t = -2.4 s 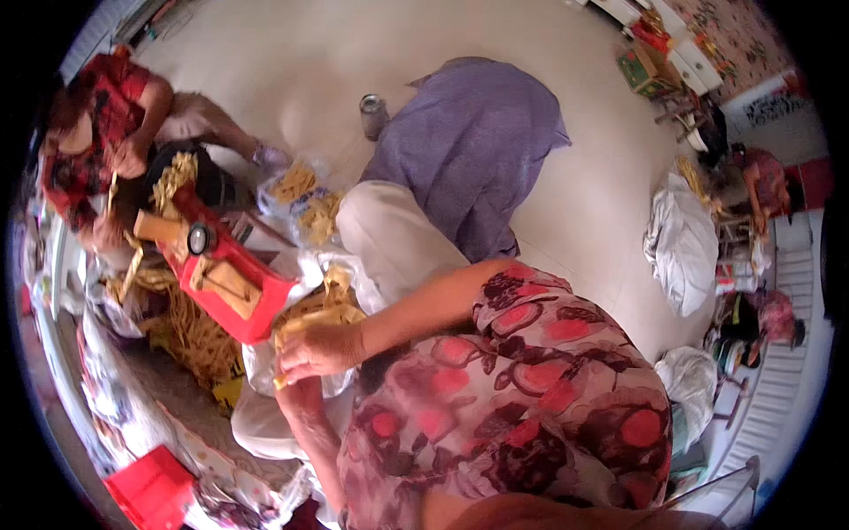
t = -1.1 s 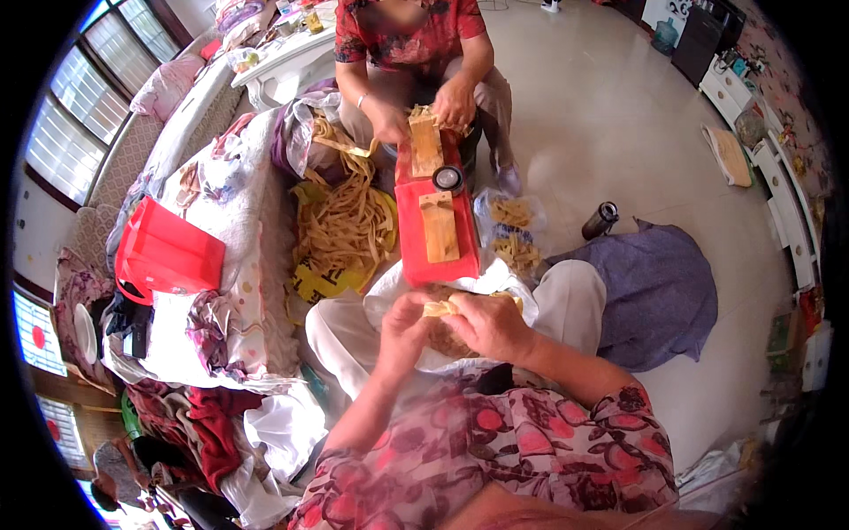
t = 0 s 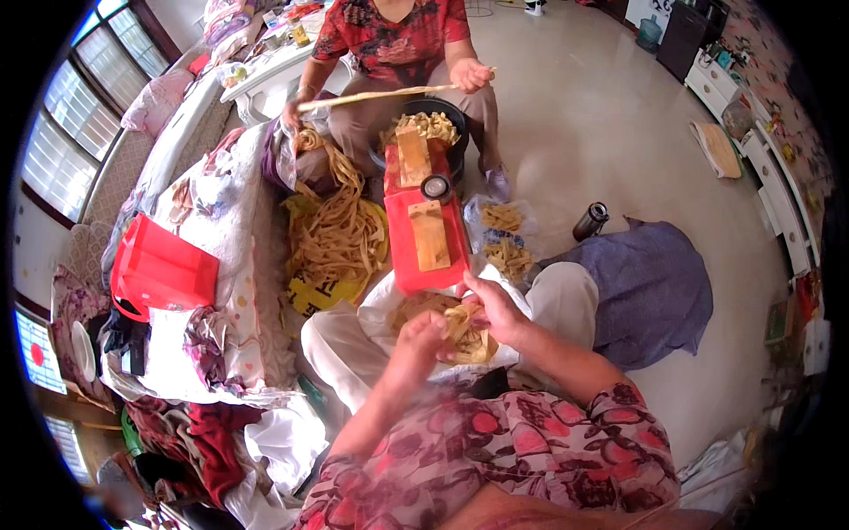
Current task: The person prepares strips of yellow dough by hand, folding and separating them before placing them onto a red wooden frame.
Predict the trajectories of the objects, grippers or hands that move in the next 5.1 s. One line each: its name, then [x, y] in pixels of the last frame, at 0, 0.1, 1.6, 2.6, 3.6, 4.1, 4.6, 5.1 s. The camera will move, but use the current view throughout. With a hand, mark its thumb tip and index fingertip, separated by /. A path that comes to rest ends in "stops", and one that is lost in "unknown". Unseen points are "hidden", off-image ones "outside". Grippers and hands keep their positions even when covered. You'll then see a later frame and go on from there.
long yellow dough strip: [460, 325] [462, 321] [436, 258] [387, 322] [422, 327] [431, 308] [436, 293] [448, 297]
left hand: [440, 319]/[447, 329] [440, 323]/[449, 333] [419, 259]/[422, 256] [385, 306]/[411, 299] [407, 308]/[410, 289] [424, 314]/[431, 307] [438, 306]/[435, 295] [423, 303]/[423, 300]
right hand: [462, 279]/[454, 299] [475, 271]/[464, 293] [448, 260]/[455, 270] [406, 332]/[413, 325] [419, 305]/[417, 314] [435, 317]/[443, 306] [443, 288]/[442, 298] [464, 262]/[464, 279]

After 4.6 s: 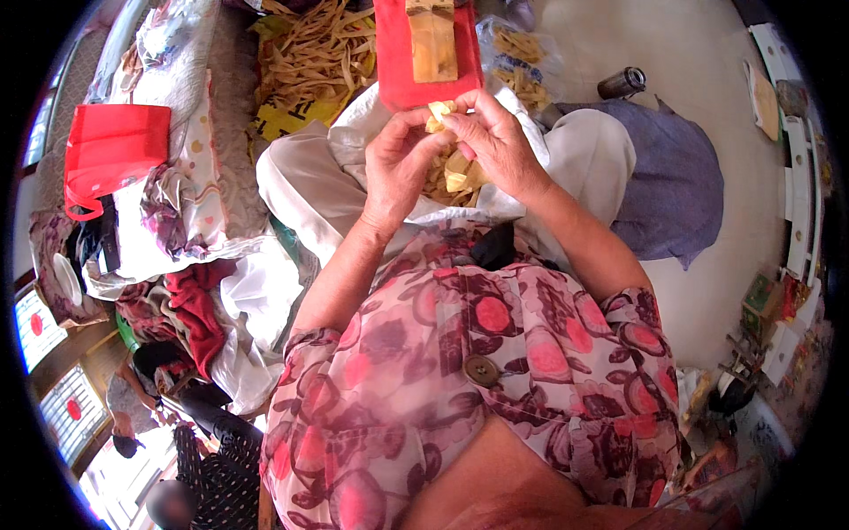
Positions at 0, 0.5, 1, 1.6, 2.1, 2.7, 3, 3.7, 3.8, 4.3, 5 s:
long yellow dough strip: [440, 117] [455, 123] [448, 150] [416, 146] [438, 68] [445, 72] [427, 102] [425, 145] [428, 129] [418, 140] [436, 114]
left hand: [440, 134]/[438, 118] [420, 128]/[421, 124] [422, 144]/[423, 111] [400, 133]/[399, 121] [407, 70]/[416, 64] [406, 74]/[400, 67] [424, 133]/[462, 152] [440, 176]/[439, 175] [420, 162]/[419, 155] [411, 141]/[416, 125] [427, 131]/[433, 122]
right hand: [452, 111]/[448, 124] [484, 81]/[480, 104] [447, 139]/[440, 134] [422, 164]/[438, 173] [459, 69]/[462, 86] [457, 61]/[466, 69] [435, 104]/[438, 94] [424, 143]/[433, 144] [427, 137]/[434, 137] [424, 161]/[434, 146] [443, 121]/[440, 125]

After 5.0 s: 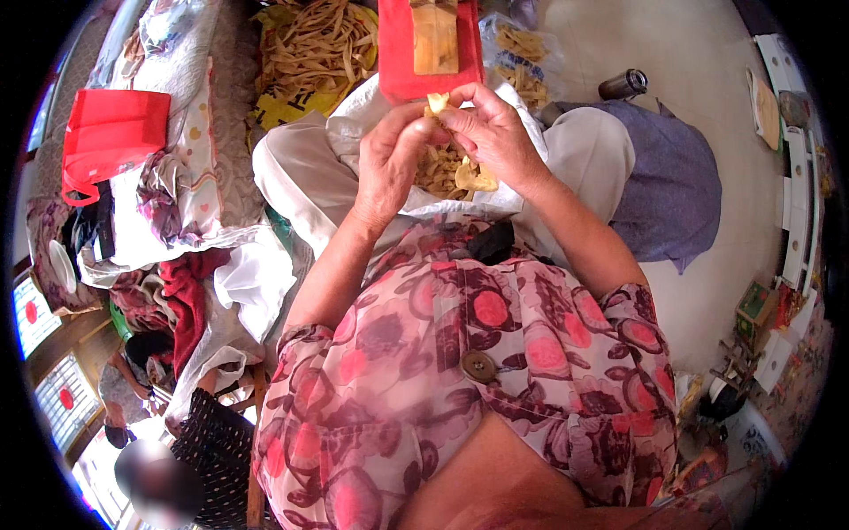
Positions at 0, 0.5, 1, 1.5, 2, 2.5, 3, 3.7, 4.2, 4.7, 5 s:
long yellow dough strip: [436, 106] [480, 83] [438, 140] [427, 71] [436, 36] [433, 66] [426, 124] [439, 146] [421, 132] [430, 114] [446, 113]
left hand: [427, 122]/[433, 114] [375, 106]/[363, 82] [424, 141]/[428, 122] [412, 74]/[418, 66] [410, 38]/[413, 41] [435, 107]/[435, 107] [435, 141]/[452, 145] [424, 127]/[423, 113] [411, 127]/[420, 110] [426, 127]/[426, 123] [404, 129]/[400, 118]
right hand: [444, 112]/[440, 117] [507, 66]/[498, 83] [438, 138]/[441, 152] [444, 80]/[450, 91] [452, 36]/[457, 47] [444, 77]/[450, 72] [428, 123]/[429, 123] [441, 113]/[434, 142] [432, 152]/[422, 136] [444, 115]/[429, 127] [498, 81]/[476, 101]

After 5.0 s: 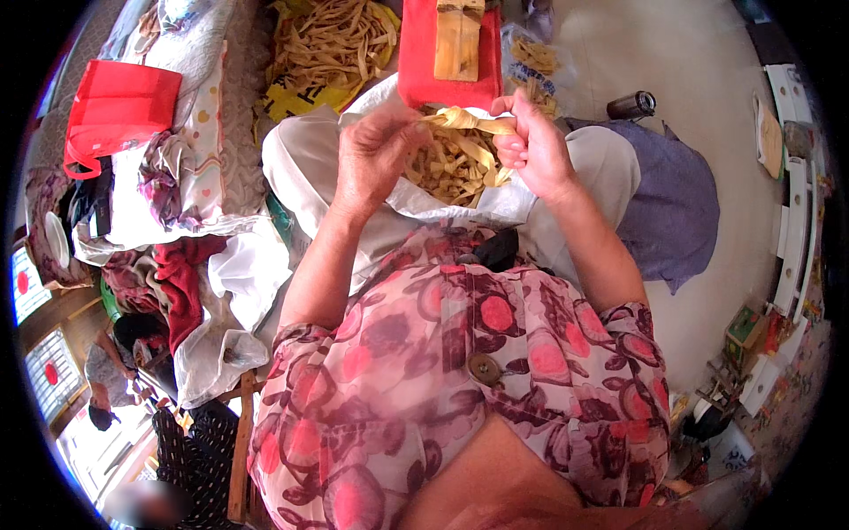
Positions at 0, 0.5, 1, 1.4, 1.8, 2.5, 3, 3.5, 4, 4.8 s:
long yellow dough strip: [464, 121] [450, 148] [459, 69] [458, 48] [473, 67] [445, 128] [439, 126] [439, 132] [482, 127] [431, 127]
left hand: [421, 132]/[417, 120] [435, 147]/[443, 129] [428, 67]/[439, 71] [436, 50]/[433, 53] [437, 101]/[429, 90] [458, 161]/[460, 163] [429, 124]/[437, 109] [433, 120]/[434, 112] [456, 125]/[468, 140] [414, 114]/[419, 100]
right hand: [518, 93]/[495, 111] [452, 154]/[458, 165] [480, 73]/[480, 85] [473, 49]/[476, 61] [483, 73]/[486, 83] [454, 123]/[462, 124] [444, 141]/[447, 133] [451, 145]/[440, 146] [484, 81]/[482, 95] [439, 140]/[452, 149]

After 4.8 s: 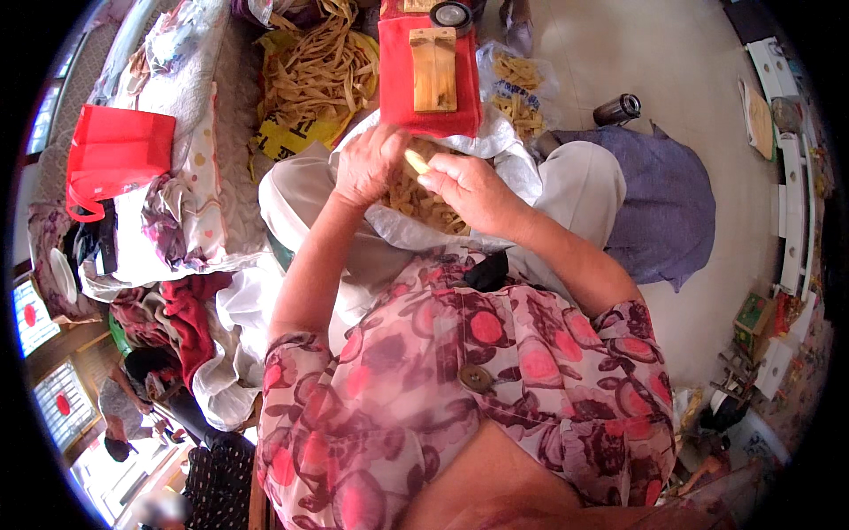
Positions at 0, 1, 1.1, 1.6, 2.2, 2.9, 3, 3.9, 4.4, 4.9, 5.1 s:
long yellow dough strip: [417, 162] [462, 91] [444, 104] [412, 175] [432, 161] [426, 159] [419, 170] [444, 147] [421, 167] [435, 96] [434, 81]
left hand: [401, 149]/[404, 135] [410, 111]/[404, 101] [423, 128]/[413, 118] [429, 162]/[448, 163] [411, 175]/[419, 160] [416, 160]/[424, 151] [410, 161]/[417, 151] [400, 157]/[402, 141] [408, 162]/[416, 143] [409, 99]/[421, 95] [412, 81]/[416, 87]
right hand: [424, 176]/[438, 182] [472, 99]/[477, 104] [458, 110]/[462, 106] [422, 186]/[422, 177] [435, 161]/[433, 170] [437, 164]/[434, 165] [435, 175]/[423, 182] [467, 128]/[469, 134] [424, 179]/[437, 184] [452, 101]/[457, 107] [446, 82]/[451, 90]

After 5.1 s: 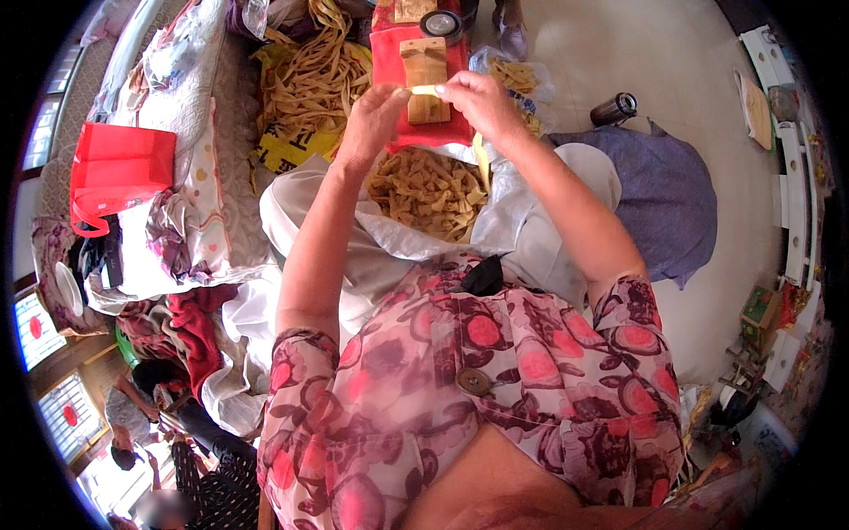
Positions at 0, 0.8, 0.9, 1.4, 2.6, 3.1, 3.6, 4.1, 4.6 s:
long yellow dough strip: [426, 90] [403, 183] [408, 194] [429, 167] [415, 178] [423, 171] [467, 194] [439, 171] [414, 145]
left hand: [404, 92]/[409, 97] [405, 162]/[445, 163] [413, 169]/[436, 167] [416, 186]/[419, 177] [410, 168]/[413, 167] [434, 181]/[433, 186] [475, 222]/[460, 253] [437, 193]/[432, 170] [416, 153]/[411, 135]
right hand: [438, 91]/[443, 98] [415, 195]/[414, 180] [414, 213]/[417, 200] [429, 164]/[439, 167] [436, 178]/[423, 190] [432, 166]/[431, 174] [449, 145]/[448, 150] [436, 158]/[442, 161] [420, 154]/[421, 148]

